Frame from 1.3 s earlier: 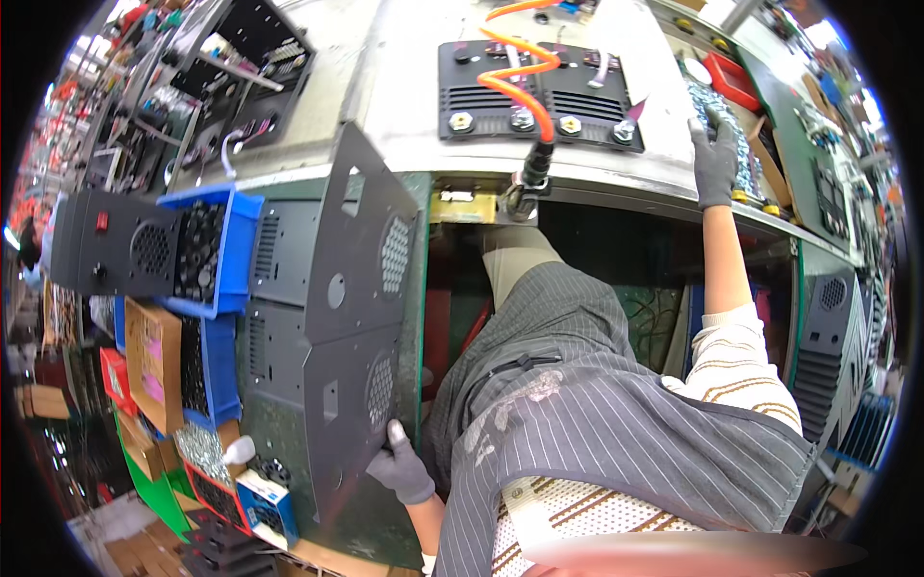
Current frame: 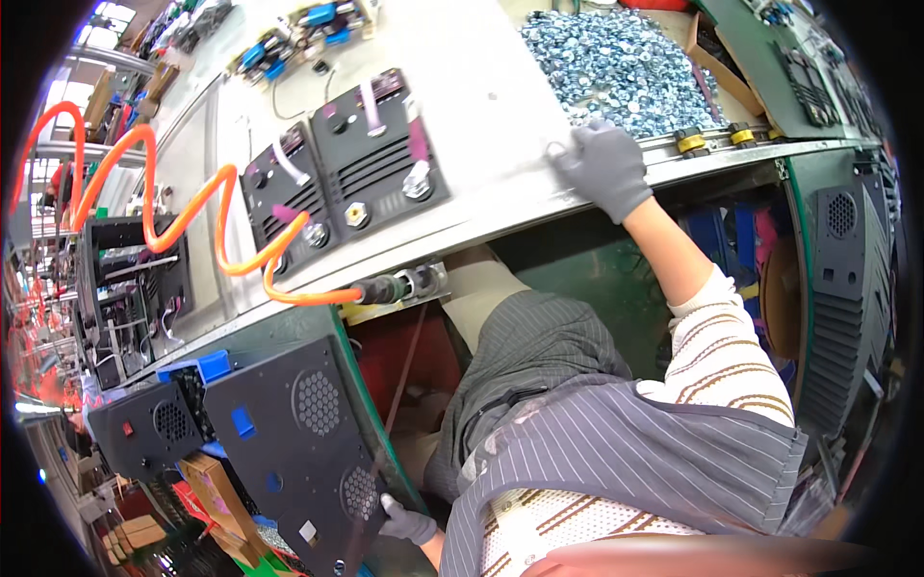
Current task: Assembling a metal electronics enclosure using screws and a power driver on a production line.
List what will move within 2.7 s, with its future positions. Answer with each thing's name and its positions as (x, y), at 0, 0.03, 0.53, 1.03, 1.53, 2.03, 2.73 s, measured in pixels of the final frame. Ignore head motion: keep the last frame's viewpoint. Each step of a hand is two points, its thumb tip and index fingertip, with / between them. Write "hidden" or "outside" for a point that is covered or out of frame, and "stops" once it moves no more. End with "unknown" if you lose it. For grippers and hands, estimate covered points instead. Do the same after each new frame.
dark metal panel with fan vents: (300, 454) (300, 453) (322, 445) (349, 441) (352, 417) (352, 417) (363, 434)
red rocker switch: hidden hidden outside outside (495, 115) (479, 297) (305, 301)
large grey conveyor pallet carrying parts: (383, 118) (381, 118) (370, 156) stops
left hand: (381, 493)/(359, 495) (382, 491)/(361, 493) (416, 500)/(406, 500) (471, 473)/(475, 471) (484, 384)/(480, 369) (436, 297)/(462, 266) (320, 409)/(285, 402)
right hand: (556, 150)/(585, 149) (553, 152)/(581, 151) (524, 132)/(533, 128) (493, 7)/outside (517, 15)/(514, 8) (488, 320)/(452, 281) (313, 373)/(317, 334)

